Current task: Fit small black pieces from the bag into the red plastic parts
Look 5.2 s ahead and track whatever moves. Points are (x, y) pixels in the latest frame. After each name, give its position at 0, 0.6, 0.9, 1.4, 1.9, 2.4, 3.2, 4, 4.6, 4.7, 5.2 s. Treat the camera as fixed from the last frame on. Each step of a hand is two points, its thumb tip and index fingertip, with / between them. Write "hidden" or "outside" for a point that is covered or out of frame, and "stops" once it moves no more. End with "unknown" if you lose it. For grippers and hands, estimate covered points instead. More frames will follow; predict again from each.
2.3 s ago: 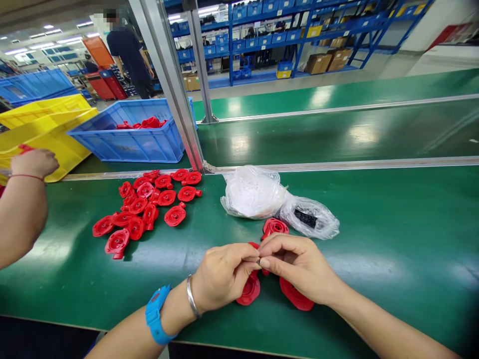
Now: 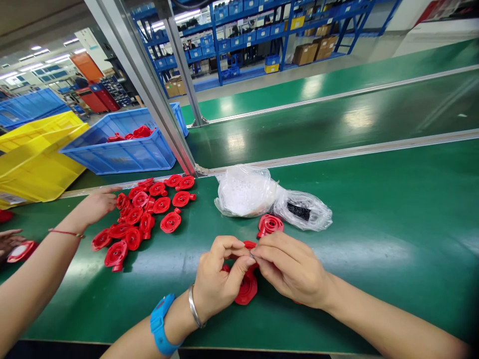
red plastic part with spout: (251, 248) (251, 248) (250, 253) (248, 246) (248, 243) (251, 247) (255, 251) (244, 243) (164, 239) (166, 225) (159, 238)
small black piece: (252, 255) (251, 256) (252, 241) hidden hidden hidden hidden hidden hidden hidden hidden
left hand: (248, 259)/(242, 248) (246, 255)/(238, 239) (254, 273)/(248, 245) (250, 262)/(249, 238) (254, 260)/(249, 234) (258, 267)/(252, 235) (261, 278)/(255, 239) (243, 242)/(245, 234) (156, 232)/(176, 228) (169, 225)/(184, 221) (254, 202)/(258, 197)
right hand: (262, 257)/(253, 256) (261, 253)/(254, 254) (262, 243)/(255, 246) (258, 242)/(250, 245) (259, 244)/(251, 243) (261, 245)/(251, 246) (255, 250)/(260, 248) (260, 228)/(250, 234) (298, 201)/(294, 203) (297, 203)/(293, 205) (295, 207)/(289, 211)

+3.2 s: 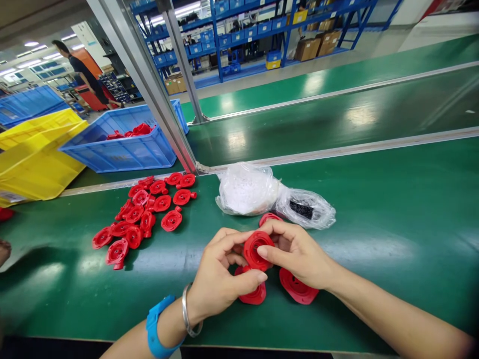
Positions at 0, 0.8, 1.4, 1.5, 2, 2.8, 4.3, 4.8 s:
red plastic part with spout: (258, 250) (247, 241) (165, 237) (167, 223) (161, 236) stops
left hand: (264, 277)/(258, 238) (245, 241)/(247, 232) (156, 231)/(177, 226) (170, 224)/(184, 219) (256, 201)/(260, 196) (240, 195)/(241, 196) (259, 265)/(254, 263) (259, 264)/(254, 265)
right hand: (258, 250)/(262, 247) (264, 227)/(252, 233) (300, 200)/(297, 202) (300, 201)/(296, 204) (298, 206)/(291, 210) (303, 200)/(295, 202) (261, 265)/(264, 265) (270, 264)/(259, 263)

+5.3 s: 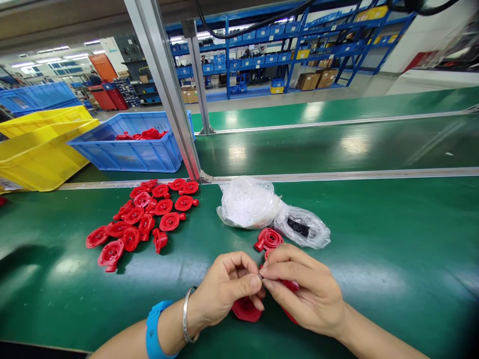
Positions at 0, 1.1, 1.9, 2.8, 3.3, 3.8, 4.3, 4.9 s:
red plastic part with spout: (246, 306) (246, 306) (247, 298) (251, 274) (255, 276) (257, 283) (250, 263) (248, 258)
small black piece: (260, 276) (258, 270) (263, 261) hidden hidden hidden hidden hidden
left hand: (262, 280)/(254, 281) (263, 275)/(252, 278) (269, 343)/(256, 279) (251, 284)/(256, 254) (254, 287)/(259, 255) (260, 295)/(264, 263) (263, 288)/(251, 245) (263, 282)/(248, 247)
right hand: (270, 279)/(265, 278) (268, 273)/(260, 271) (269, 265)/(264, 262) (264, 273)/(256, 275) (266, 267)/(261, 260) (258, 279)/(255, 268) (265, 256)/(247, 245) (263, 251)/(245, 245)

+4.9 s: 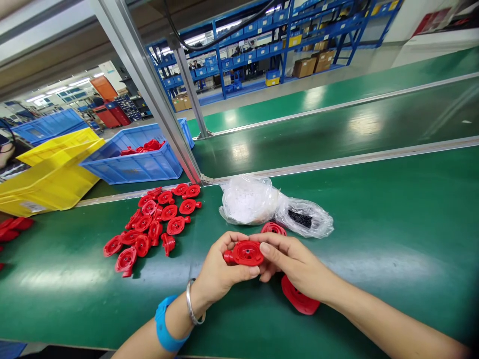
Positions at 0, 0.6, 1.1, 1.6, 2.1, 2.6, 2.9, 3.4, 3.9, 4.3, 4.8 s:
red plastic part with spout: (248, 253) (198, 221) (193, 224) stops
red plastic part with spout: (274, 230) (274, 230) (250, 242) (248, 243) (259, 314) (268, 294) (265, 301) stops
small black piece: hidden hidden hidden hidden hidden hidden hidden hidden (260, 257) (256, 269) (255, 277)
left hand: (262, 275)/(248, 243) (201, 225)/(197, 209) (246, 244)/(248, 231) (251, 251)/(250, 236) (249, 256)/(256, 253) (285, 333)/(273, 284) (251, 210)/(247, 209) (248, 216)/(246, 216) (250, 266)/(246, 261) (255, 273)/(248, 255) (258, 283)/(249, 257)
right hand: (259, 245)/(245, 242) (292, 240)/(292, 243) (278, 247)/(266, 237) (295, 213)/(292, 215) (297, 217)/(290, 218) (298, 214)/(290, 218) (295, 215)/(293, 221) (300, 208)/(298, 210) (268, 257)/(261, 258) (262, 267)/(256, 269) (258, 274)/(251, 274)

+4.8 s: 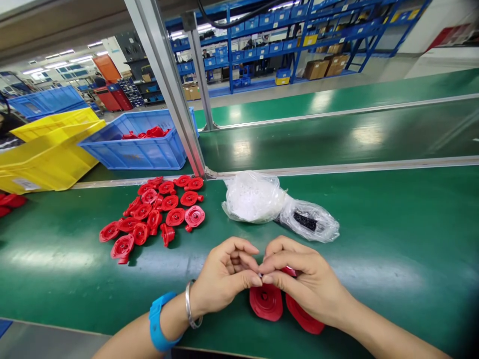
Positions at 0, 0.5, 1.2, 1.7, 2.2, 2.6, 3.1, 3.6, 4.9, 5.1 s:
left hand: (264, 281)/(254, 255) (265, 283)/(253, 257) (264, 276)/(246, 255) (261, 274)/(244, 253) (262, 276)/(241, 256) (262, 275)/(241, 258) (263, 279)/(241, 261) (260, 274)/(241, 255) (262, 271)/(248, 248) (263, 273)/(248, 251)
right hand: (265, 272)/(258, 273) (263, 274)/(258, 274) (269, 271)/(257, 269) (268, 267)/(263, 267) (270, 273)/(262, 275) (271, 274)/(263, 277) (270, 275)/(263, 279) (270, 271)/(264, 268) (270, 271)/(265, 274) (271, 273)/(267, 277)

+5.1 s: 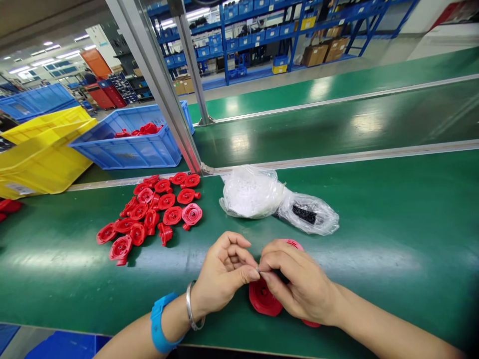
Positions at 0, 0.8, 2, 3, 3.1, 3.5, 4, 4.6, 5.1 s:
left hand: (260, 271)/(246, 248) (262, 275)/(253, 266) (263, 275)/(257, 274) (258, 265)/(256, 270) (258, 263)/(258, 269) (257, 263)/(256, 268) (257, 260)/(257, 268) (259, 260)/(254, 269) (256, 267)/(253, 269)
right hand: (269, 271)/(265, 275) (268, 268)/(264, 271) (269, 275)/(267, 280) (266, 270)/(264, 269) (266, 269)/(262, 268) (265, 269)/(262, 266) (268, 264)/(264, 264) (269, 264)/(263, 267) (266, 269)/(256, 272)

